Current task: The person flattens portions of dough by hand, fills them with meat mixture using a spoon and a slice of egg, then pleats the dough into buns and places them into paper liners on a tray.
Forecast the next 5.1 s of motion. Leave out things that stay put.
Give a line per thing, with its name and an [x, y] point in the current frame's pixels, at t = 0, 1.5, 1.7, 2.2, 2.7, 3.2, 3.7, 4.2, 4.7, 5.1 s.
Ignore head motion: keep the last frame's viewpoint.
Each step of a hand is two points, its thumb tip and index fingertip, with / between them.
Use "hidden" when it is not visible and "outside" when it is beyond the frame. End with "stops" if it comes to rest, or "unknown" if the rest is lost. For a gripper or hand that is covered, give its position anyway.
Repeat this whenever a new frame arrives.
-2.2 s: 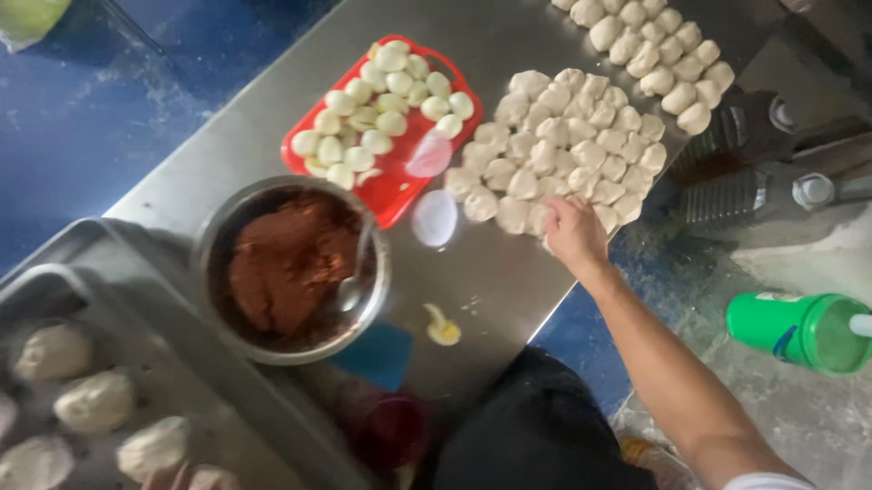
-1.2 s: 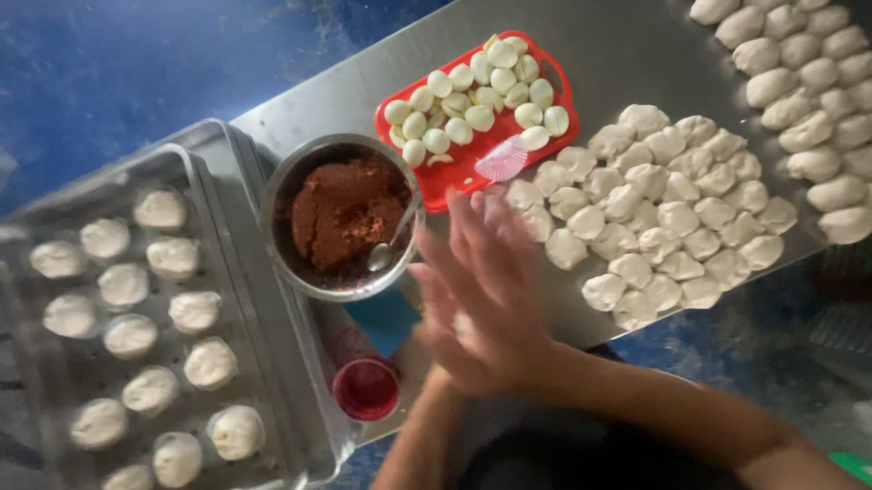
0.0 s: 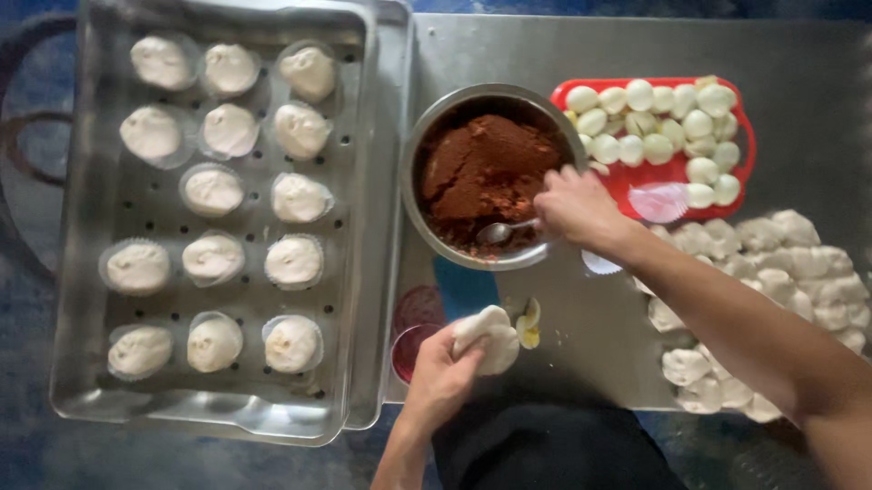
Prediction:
metal spoon: [512, 227] [512, 255] [508, 233] [504, 236] [503, 242] [528, 260] [513, 273] [540, 244] stops
dough portion (bun): [486, 340] [464, 280] [478, 264] [434, 257] [461, 286] [484, 257] [481, 286] [465, 308] [502, 345] [538, 353]
boiled egg slice: [531, 313] [531, 313] [531, 313] [531, 313] [531, 313] [531, 313] [531, 313] [531, 313] [546, 321] [567, 359]
left hand: [491, 341]/[494, 315] [451, 285]/[458, 283] [460, 252]/[477, 241] [411, 243]/[429, 235] [448, 270]/[459, 259] [486, 249]/[484, 234] [488, 278]/[481, 261] [460, 298]/[466, 284] [477, 333]/[496, 316] [539, 350]/[541, 324]
right hand: [537, 229]/[546, 216] [537, 258]/[525, 258] [555, 255]/[538, 238] [551, 264]/[535, 238] [551, 257]/[531, 247] [574, 308]/[565, 273] [566, 321]/[555, 284] [589, 277]/[589, 250] [541, 318]/[545, 302] [575, 365]/[576, 347]

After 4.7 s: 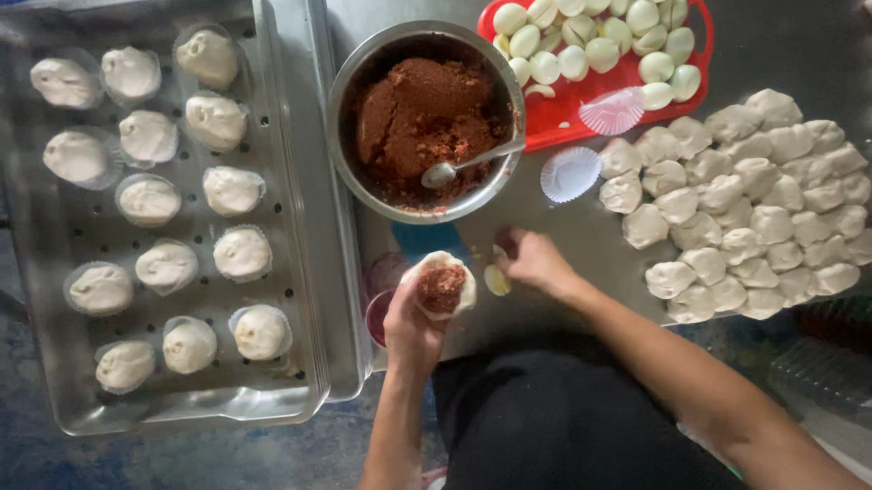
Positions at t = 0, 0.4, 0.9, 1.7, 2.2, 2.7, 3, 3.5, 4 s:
dough portion (bun): [441, 286] [473, 286] [488, 299] [504, 293] [524, 307] [538, 314] [526, 292] [523, 284] [525, 269]
boiled egg slice: [500, 256] [486, 284] [489, 310] [510, 295] hidden hidden hidden hidden hidden
left hand: [411, 279]/[432, 260] [469, 282]/[475, 257] [494, 305]/[488, 261] [517, 316]/[503, 263] [530, 307]/[531, 271] [538, 324]/[547, 281] [513, 301]/[496, 242] [505, 298]/[503, 244] [492, 293]/[511, 253]
right hand: [495, 254]/[500, 238] [501, 289]/[499, 271] [522, 304]/[513, 284] [553, 299]/[554, 285] [553, 306]/[552, 277] [558, 325]/[549, 313] [550, 306]/[545, 292] [534, 306]/[531, 287] [529, 293]/[533, 275]

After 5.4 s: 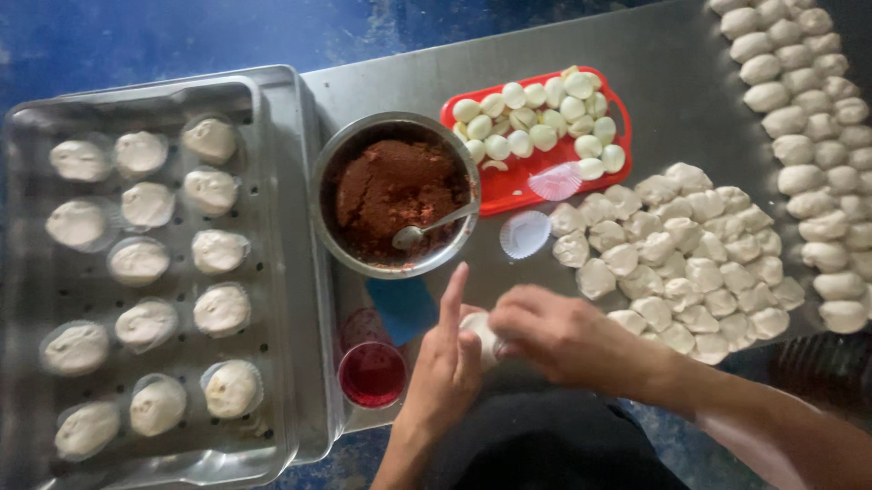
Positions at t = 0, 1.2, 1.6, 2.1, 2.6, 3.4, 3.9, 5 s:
dough portion (bun): [480, 338] [538, 262] [541, 265] [514, 246] [564, 315] [279, 316] outside [47, 280]
dough portion (bun): [595, 278] [595, 278] [595, 278] [595, 278] [595, 278] [595, 278] hidden [570, 317]
white paper liner: [525, 234] [525, 234] [525, 234] [509, 253] [560, 315] [293, 316] outside [49, 282]
left hand: [466, 333]/[462, 270] [518, 308]/[518, 277] [546, 328]/[524, 280] [476, 260]/[506, 256] [489, 253]/[491, 252] [354, 387]/[389, 375] outside/[192, 479] [500, 332]/[535, 314]
right hand: [507, 348]/[501, 328] [561, 270]/[536, 272] [549, 272]/[542, 265] [519, 274]/[516, 245] [565, 344]/[569, 307] [323, 329]/[320, 275] [64, 343]/[16, 306] [594, 333]/[590, 318]

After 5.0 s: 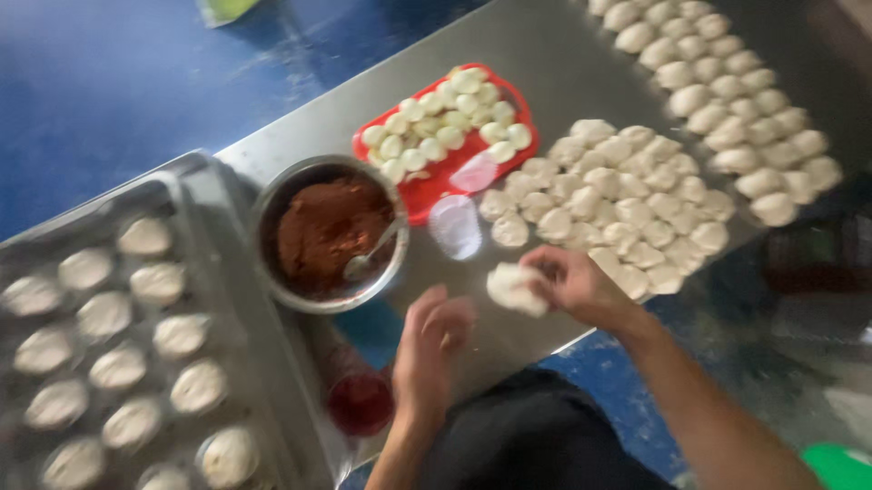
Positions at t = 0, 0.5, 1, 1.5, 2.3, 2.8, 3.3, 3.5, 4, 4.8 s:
metal spoon: [371, 253] [371, 253] [371, 253] [380, 252] [387, 275] [381, 277] [378, 274] [382, 257] [365, 258] [375, 256]
dough portion (bun): [516, 289] [451, 341] [415, 372] [410, 352] [367, 318] [366, 333] [333, 282] [335, 282] [347, 289] [400, 360]
boiled egg slice: [426, 338] [426, 338] [426, 338] [426, 338] [426, 338] [426, 338] [426, 338] [426, 338] [426, 338] [448, 344]
left hand: [415, 310]/[451, 289] [359, 272]/[415, 204] [330, 306]/[376, 272] [379, 360]/[384, 344] [326, 315]/[337, 305] [316, 322]/[342, 317] [270, 279]/[293, 257] [280, 275]/[296, 261] [315, 273]/[316, 261] [375, 346]/[384, 335]
right hand: [526, 293]/[522, 282] [399, 260]/[392, 179] [409, 340]/[399, 322] [386, 235]/[387, 224] [377, 275]/[374, 275] [381, 275]/[375, 274] [397, 285]/[368, 263] [407, 274]/[384, 255] [385, 280]/[368, 258] [440, 342]/[442, 327]

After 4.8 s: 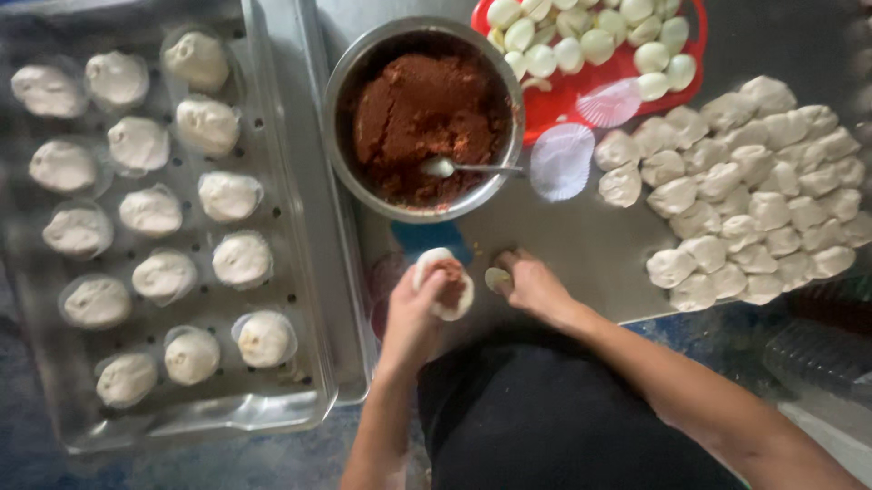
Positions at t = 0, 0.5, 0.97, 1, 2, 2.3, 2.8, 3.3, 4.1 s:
dough portion (bun): [444, 283] [472, 280] [494, 288] [494, 290] [517, 286] [518, 294] [537, 302] [533, 291] [516, 276]
boiled egg slice: [497, 280] [516, 271] [490, 292] [492, 294] [512, 294] [511, 297] [539, 300] hidden hidden
left hand: [439, 274]/[448, 263] [472, 270]/[479, 262] [504, 290]/[505, 263] [504, 292]/[506, 264] [525, 304]/[515, 260] [525, 306]/[522, 262] [535, 297]/[546, 270] [532, 294]/[538, 255] [492, 294]/[486, 247]
right hand: [493, 278]/[497, 262] [519, 269]/[510, 253] [526, 313]/[510, 294] [528, 315]/[513, 296] [558, 289]/[553, 270] [564, 295]/[567, 264] [568, 298]/[566, 279] [542, 307]/[534, 287] [538, 290]/[536, 275]

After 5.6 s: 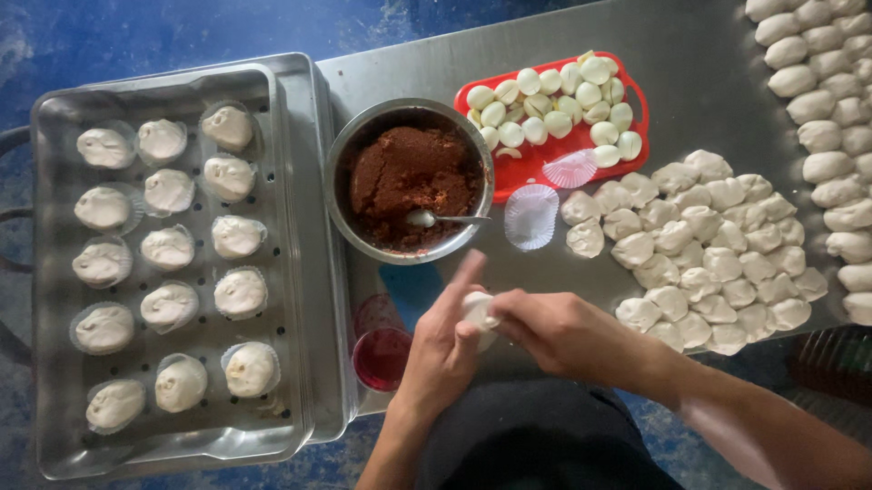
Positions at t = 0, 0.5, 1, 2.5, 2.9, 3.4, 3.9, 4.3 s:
metal spoon: [441, 218] [441, 218] [441, 218] [441, 218] [441, 218] [417, 221] [376, 239] [411, 230]
dough portion (bun): [478, 314] [512, 316] [525, 223] [559, 311] stops
dough portion: [585, 238] [585, 238] [585, 238] [428, 322] [397, 359] [377, 333] [364, 288] [359, 290]
white paper liner: [530, 220] [530, 220] [528, 219] [559, 311] stops
left hand: [470, 326]/[471, 260] [507, 304]/[500, 267] [478, 252]/[488, 257] [388, 251]/[441, 204] [347, 288]/[421, 250] [372, 325]/[384, 311] [360, 286]/[365, 275] [357, 291]/[362, 280]
right hand: [497, 331]/[499, 316] [535, 352]/[527, 296] [531, 240]/[524, 215] [385, 294]/[427, 200] [434, 350]/[424, 332] [432, 224]/[449, 205] [398, 247]/[390, 234] [428, 232]/[418, 229]

